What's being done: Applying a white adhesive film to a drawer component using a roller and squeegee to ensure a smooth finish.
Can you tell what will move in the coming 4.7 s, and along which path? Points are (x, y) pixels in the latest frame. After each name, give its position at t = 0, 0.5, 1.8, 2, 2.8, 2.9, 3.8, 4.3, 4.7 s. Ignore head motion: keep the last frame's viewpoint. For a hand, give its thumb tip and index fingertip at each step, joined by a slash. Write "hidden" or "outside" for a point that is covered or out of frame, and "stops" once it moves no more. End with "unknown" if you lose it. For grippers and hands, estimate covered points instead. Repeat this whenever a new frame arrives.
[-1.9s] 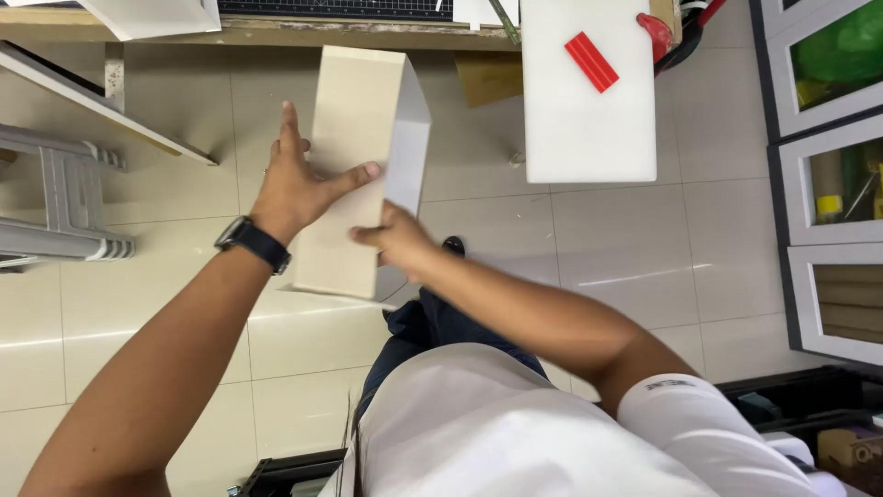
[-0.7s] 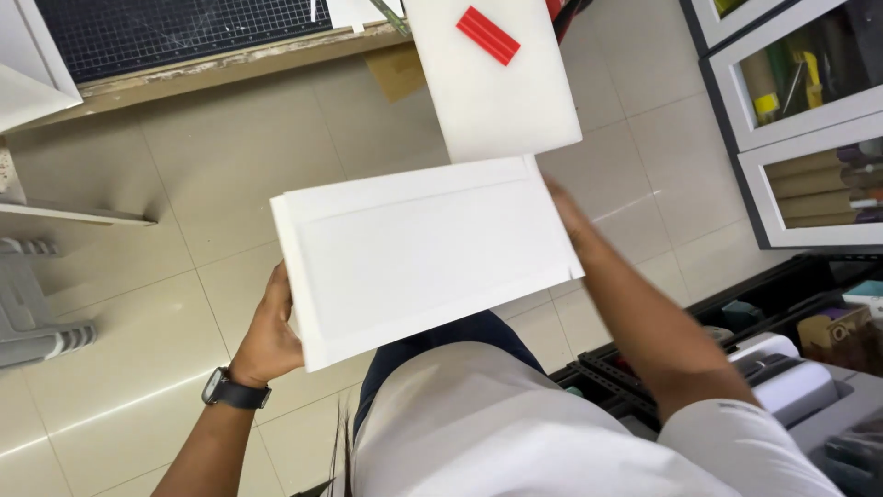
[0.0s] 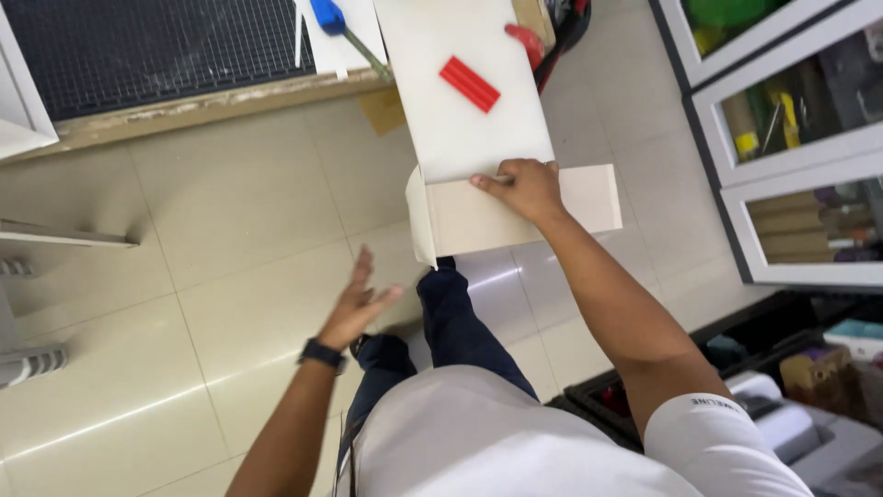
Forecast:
beige and white drawer box: (508, 211) (501, 169) (512, 155) (511, 158) (512, 149) (509, 154) (504, 166) stops
thin dark brush: hidden outside outside outside outside outside (454, 154) (444, 160) (455, 184)
left hand: (404, 287)/(366, 248) (469, 218)/(422, 177) (476, 210)/(422, 168) (476, 212)/(423, 171) (456, 190)/(426, 167) (445, 184)/(425, 173) (421, 196)/(422, 188) stops
right hand: (475, 181)/(496, 185) (494, 38)/(509, 31) outside outside outside outside (449, 152)/(450, 165) (441, 158)/(444, 170) (452, 183)/(450, 193)

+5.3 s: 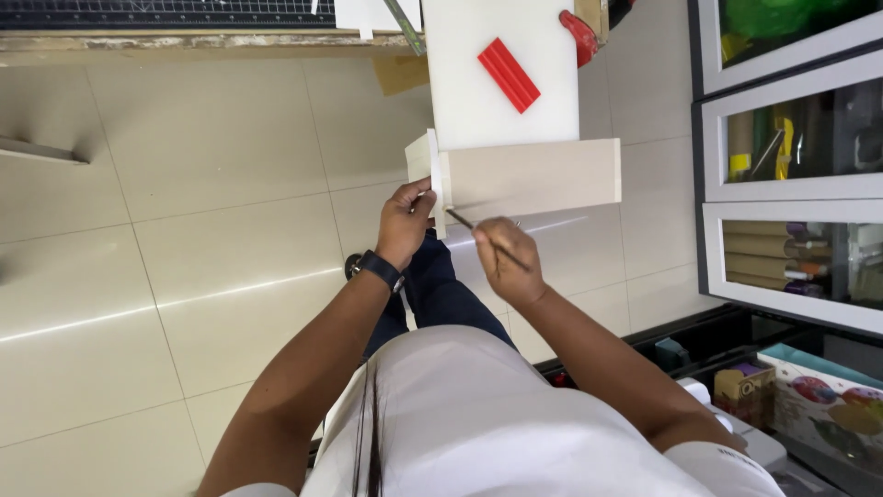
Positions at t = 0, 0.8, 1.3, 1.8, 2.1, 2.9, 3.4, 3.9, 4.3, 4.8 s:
red squeegee: (509, 75) (509, 75) (509, 75) (509, 75) (509, 75) (487, 105) (466, 116) (444, 128) (449, 144) (453, 221)
thin dark brush: (488, 239) (481, 179) (489, 203) outside outside hidden hidden hidden hidden hidden
left hand: (429, 193)/(433, 179) (428, 193)/(430, 181) (429, 191)/(432, 178) (434, 188)/(436, 176) (444, 185)/(441, 179) (443, 181)/(437, 174) (417, 210)/(417, 187) (446, 195)/(438, 188) (453, 194)/(438, 189) (438, 218)/(436, 182)
right hand: (472, 229)/(472, 241) (469, 168)/(469, 179) (470, 194)/(474, 207) outside outside (480, 116)/(496, 85) (428, 192)/(438, 195) (451, 140)/(437, 112) (462, 154)/(456, 142) (467, 217)/(462, 215)

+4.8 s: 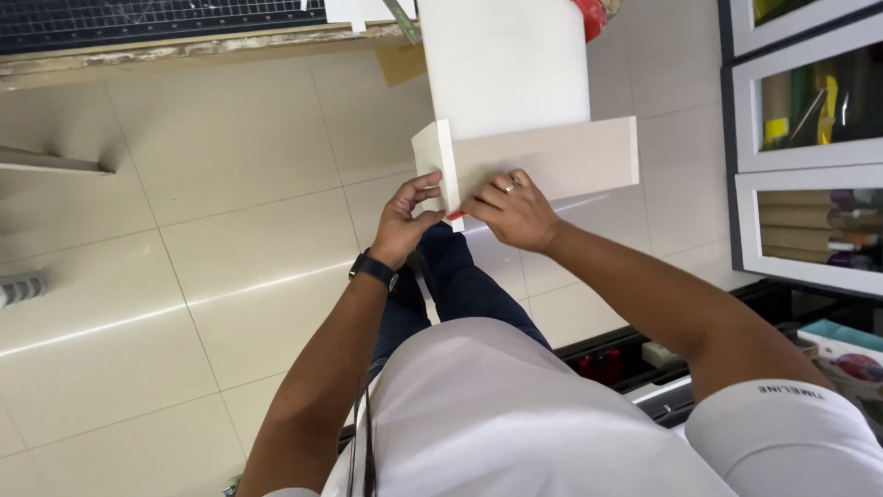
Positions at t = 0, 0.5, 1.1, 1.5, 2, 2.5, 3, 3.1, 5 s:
red squeegee: (457, 214) (443, 190) (450, 208) (451, 193) (445, 162) (490, 72) (504, 77) stops
left hand: (441, 211)/(437, 175) (433, 216)/(439, 173) (428, 215)/(438, 167) (427, 215)/(438, 168) (425, 214)/(439, 169) (437, 193)/(436, 171) outside outside outside
right hand: (471, 209)/(465, 207) (460, 188)/(455, 182) (469, 204)/(463, 200) (467, 193)/(459, 189) (459, 162)/(457, 157) (495, 82)/(498, 48) outside outside outside

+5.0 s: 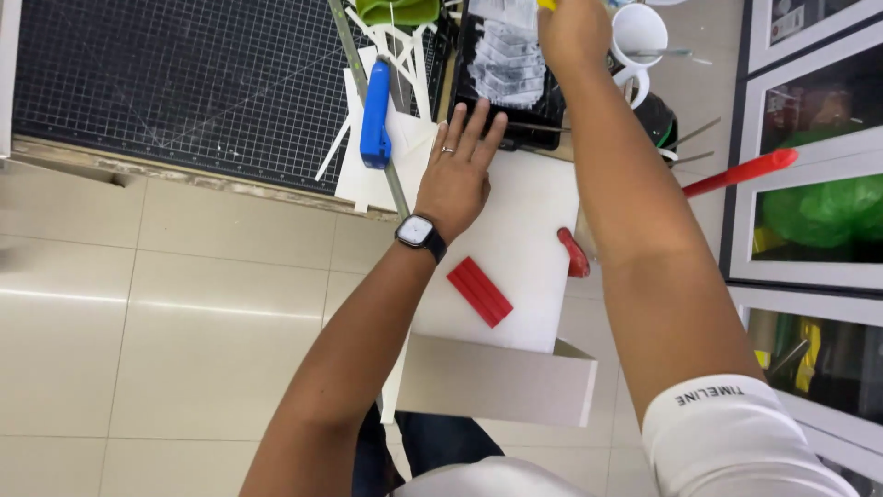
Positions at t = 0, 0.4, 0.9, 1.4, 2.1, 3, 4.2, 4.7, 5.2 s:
beige and white drawer box: (490, 381) (490, 381) (472, 372) (478, 375) (489, 369) stops
small roller with yellow handle: (548, 6) (607, 335) (573, 439) (519, 467) (435, 460) (394, 452) (392, 452) (395, 428) (424, 448)
left hand: (476, 177)/(500, 117) (388, 465)/(366, 350) (419, 414)/(380, 352) (422, 419)/(381, 358) (419, 415)/(377, 352) (414, 409)/(380, 350) (413, 410)/(380, 348) (413, 410)/(381, 349) (421, 411)/(379, 350)
right hand: (551, 10)/(566, 0) (621, 376)/(632, 349) (571, 469)/(582, 452) (518, 496)/(526, 471) (434, 493)/(443, 460) (395, 489)/(404, 462) (398, 470)/(405, 453) (400, 467)/(408, 444) (463, 477)/(451, 463)

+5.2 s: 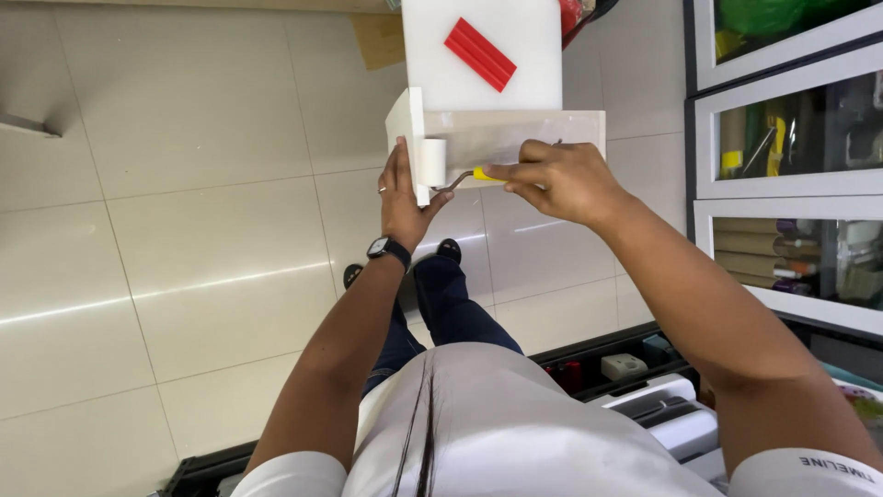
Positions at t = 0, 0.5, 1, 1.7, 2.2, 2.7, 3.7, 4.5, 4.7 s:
small roller with yellow handle: (472, 173) (499, 177) (628, 177) (589, 174) (522, 174) (629, 176) (495, 145) (483, 140) (526, 133)
right hand: (514, 184)/(500, 177) (531, 182)/(516, 181) (650, 184)/(631, 175) (627, 181)/(611, 174) (554, 183)/(538, 177) (654, 186)/(640, 181) (534, 156)/(518, 150) (521, 150)/(504, 141) (551, 145)/(535, 137)

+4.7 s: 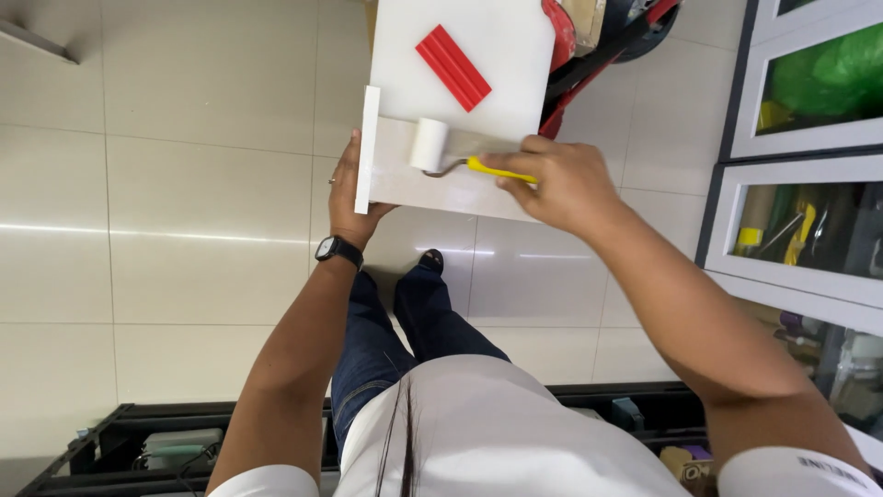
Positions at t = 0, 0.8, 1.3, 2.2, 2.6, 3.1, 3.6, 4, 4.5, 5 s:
small roller with yellow handle: (468, 162) (578, 172) (639, 193) (400, 189) (588, 225) (621, 245) (626, 258) (589, 215) (571, 255) (552, 183)
right hand: (492, 180)/(477, 168) (605, 190)/(591, 174) (658, 210)/(648, 188) (442, 208)/(422, 201) (611, 244)/(597, 226) (637, 262)/(626, 255) (643, 275)/(633, 260) (591, 248)/(600, 225) (583, 287)/(584, 266) (584, 202)/(572, 190)

